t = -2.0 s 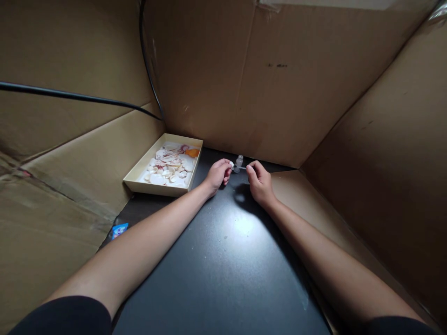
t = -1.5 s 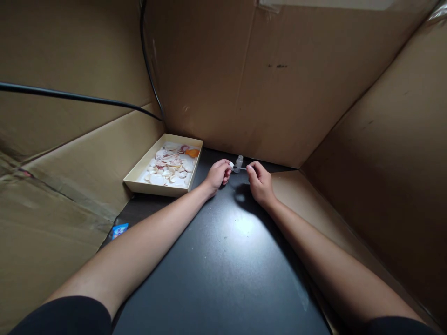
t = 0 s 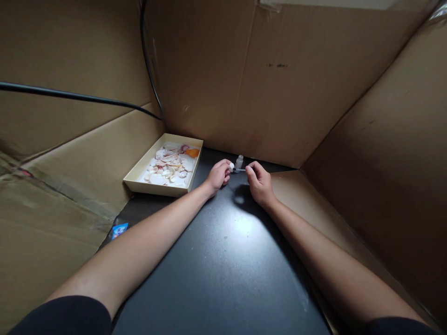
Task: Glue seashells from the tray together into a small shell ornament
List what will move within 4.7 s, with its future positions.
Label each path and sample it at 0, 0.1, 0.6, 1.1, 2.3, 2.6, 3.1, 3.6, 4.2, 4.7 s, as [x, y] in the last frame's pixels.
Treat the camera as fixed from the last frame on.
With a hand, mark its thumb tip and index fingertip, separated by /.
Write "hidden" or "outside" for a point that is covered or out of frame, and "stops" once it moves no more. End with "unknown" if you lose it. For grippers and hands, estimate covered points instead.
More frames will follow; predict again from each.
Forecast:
glue brush with black cap: [245, 170] [243, 170] [246, 170] [243, 170] [251, 165] [246, 148] [245, 150] [246, 152] stops
right hand: [246, 167]/[247, 175] [245, 167]/[246, 175] [247, 167]/[247, 175] [246, 167]/[247, 176] [254, 158]/[255, 170] [245, 135]/[251, 151] [244, 138]/[250, 153] [241, 141]/[248, 154] [237, 152]/[243, 161] [240, 150]/[245, 156]

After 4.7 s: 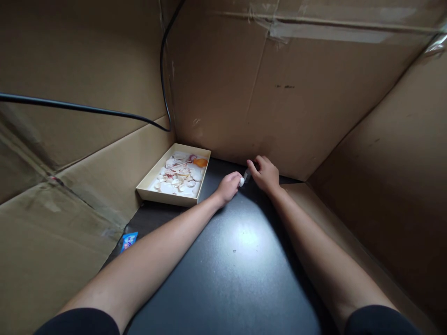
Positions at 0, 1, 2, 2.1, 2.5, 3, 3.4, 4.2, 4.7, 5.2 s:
small white seashell: [242, 181] [241, 182] [242, 182] [241, 182] [233, 176] [233, 182] stops
glue brush with black cap: [252, 167] [253, 166] [246, 167] [246, 168] [255, 158] [249, 157] [249, 159] [250, 160] [261, 153] [252, 147]
small clear glue bottle: [247, 175] [245, 172] [241, 170] [240, 171] [245, 166] [240, 167] stops
left hand: [240, 178]/[241, 182] [240, 178]/[241, 182] [241, 177]/[241, 182] [241, 177]/[241, 182] [232, 172]/[232, 177] [234, 169]/[236, 175] [232, 168]/[234, 175] [233, 167]/[234, 174] [229, 167]/[234, 175] [233, 168]/[235, 174]
right hand: [248, 162]/[253, 168] [249, 162]/[252, 167] [238, 167]/[239, 165] [239, 167]/[240, 166] [252, 154]/[251, 161] [245, 154]/[245, 162] [248, 157]/[241, 157] [248, 158]/[242, 160] [265, 147]/[260, 150] [257, 145]/[252, 144]

